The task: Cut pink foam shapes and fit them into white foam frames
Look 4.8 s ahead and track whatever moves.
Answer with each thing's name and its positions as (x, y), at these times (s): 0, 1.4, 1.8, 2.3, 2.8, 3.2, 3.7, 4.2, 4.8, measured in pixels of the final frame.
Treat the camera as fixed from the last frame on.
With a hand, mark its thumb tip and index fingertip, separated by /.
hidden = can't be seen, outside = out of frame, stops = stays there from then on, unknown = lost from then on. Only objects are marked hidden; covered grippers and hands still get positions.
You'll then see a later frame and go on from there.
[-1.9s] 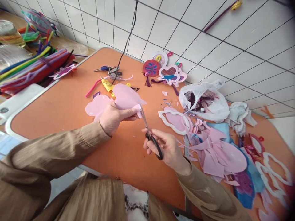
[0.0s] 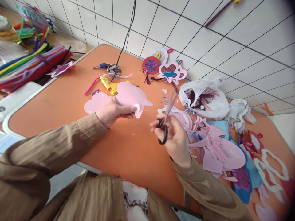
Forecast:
pink foam cutout: (132, 96) (151, 108) (151, 111) (151, 114) (149, 116) stops
black-handled scissors: (165, 119) (186, 109) (167, 130) (167, 132) (165, 132) stops
left hand: (144, 110)/(136, 108) (150, 116)/(142, 120) (147, 120)/(141, 122) (151, 123)/(141, 123) (152, 124)/(142, 124) (153, 123)/(142, 124) (152, 123)/(141, 124) (152, 124)/(141, 125) (149, 120)/(142, 127)
right hand: (153, 127)/(157, 119) (172, 116)/(173, 109) (168, 135)/(160, 123) (167, 137)/(157, 126) (165, 135)/(153, 127) stops

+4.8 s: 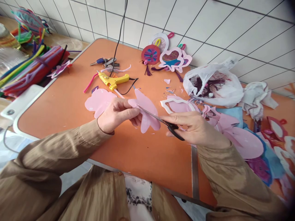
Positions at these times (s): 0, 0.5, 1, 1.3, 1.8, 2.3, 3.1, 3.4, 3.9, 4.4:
pink foam cutout: (147, 110) (147, 110) (148, 111) (147, 111) (147, 112) (147, 111) (147, 98) (153, 104) (157, 106) (157, 108)
black-handled scissors: (165, 123) (166, 124) (166, 125) (165, 124) (164, 124) (164, 124) (184, 104) (176, 98) (185, 100) (185, 99)
left hand: (148, 111)/(142, 119) (148, 112)/(143, 119) (151, 115)/(144, 121) (151, 114)/(144, 122) (150, 113)/(144, 123) (151, 113)/(143, 123) (143, 103)/(142, 110) (146, 110)/(144, 115) (147, 107)/(143, 111) (153, 122)/(146, 118)
right hand: (166, 127)/(153, 122) (165, 130)/(153, 121) (166, 130)/(153, 122) (165, 129)/(153, 121) (164, 128)/(152, 121) (165, 128)/(152, 123) (178, 114)/(171, 107) (166, 108)/(167, 101) (164, 111)/(172, 101) (166, 114)/(175, 100)

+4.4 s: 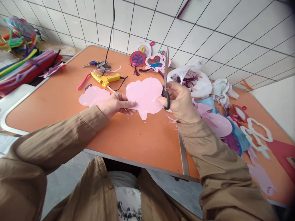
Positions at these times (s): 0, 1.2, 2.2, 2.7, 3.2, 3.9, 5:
pink foam cutout: (144, 96) (137, 88) (130, 120) (128, 91) (123, 85) (129, 94) (129, 98)
black-handled scissors: (165, 86) (162, 87) (145, 105) (165, 88) (158, 100) (156, 105) (154, 107)
left hand: (142, 105)/(136, 106) (132, 90)/(131, 92) (135, 112)/(131, 113) (125, 85)/(122, 90) (118, 81)/(117, 83) (127, 86)/(124, 91) (128, 90)/(126, 94)
right hand: (152, 98)/(158, 89) (144, 94)/(154, 89) (138, 113)/(140, 106) (168, 91)/(155, 95) (159, 104)/(151, 108) (155, 109)/(147, 112) (151, 112)/(146, 113)

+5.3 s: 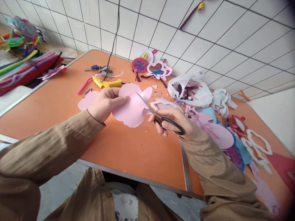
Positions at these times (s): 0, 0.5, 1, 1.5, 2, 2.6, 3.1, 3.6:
left hand: (132, 98)/(128, 101) (131, 98)/(128, 102) (131, 98)/(127, 102) (130, 97)/(128, 100) (130, 97)/(129, 100) (130, 100)/(127, 101) (130, 101)/(125, 104) (137, 105)/(127, 106)

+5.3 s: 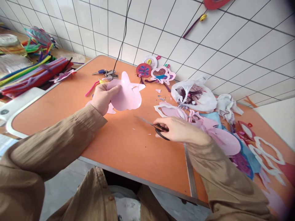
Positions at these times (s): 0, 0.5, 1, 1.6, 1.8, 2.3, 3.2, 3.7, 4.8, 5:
pink foam cutout: (126, 94) (132, 102) (135, 105) (137, 113) (137, 113) (137, 114) (137, 114) (136, 114) (123, 94) (130, 99)
black-handled scissors: (156, 127) (159, 121) (157, 118) (153, 118) (153, 118) (154, 118) (154, 119) (155, 119) (155, 134) (146, 131)
left hand: (122, 87)/(120, 88) (131, 97)/(127, 97) (135, 100)/(130, 101) (140, 106)/(137, 104) (140, 108)/(136, 106) (139, 110)/(133, 106) (139, 109)/(134, 106) (140, 109)/(133, 105) (124, 90)/(120, 86) (130, 93)/(126, 91)
right hand: (156, 133)/(156, 131) (155, 133)/(156, 124) (154, 127)/(158, 123) (152, 125)/(160, 126) (151, 125)/(160, 127) (149, 125)/(157, 127) (149, 125)/(159, 128) (149, 126)/(159, 128) (155, 141)/(152, 133) (153, 134)/(149, 133)

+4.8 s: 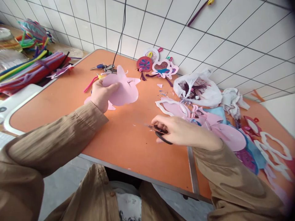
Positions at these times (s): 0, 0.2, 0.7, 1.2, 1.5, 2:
pink foam cutout: (123, 89) (130, 94) (140, 108) (140, 119) (135, 120) (130, 129)
black-handled scissors: (157, 130) (147, 128) (154, 136) stops
left hand: (123, 84)/(119, 81) (130, 88)/(126, 86) (142, 102)/(137, 102) (145, 116)/(140, 112) (142, 107)/(137, 115) (142, 122)/(131, 122)
right hand: (156, 138)/(153, 129) (154, 131)/(150, 129) (158, 109)/(157, 108) (154, 113)/(155, 120) (153, 117)/(150, 123) (146, 121)/(145, 126)

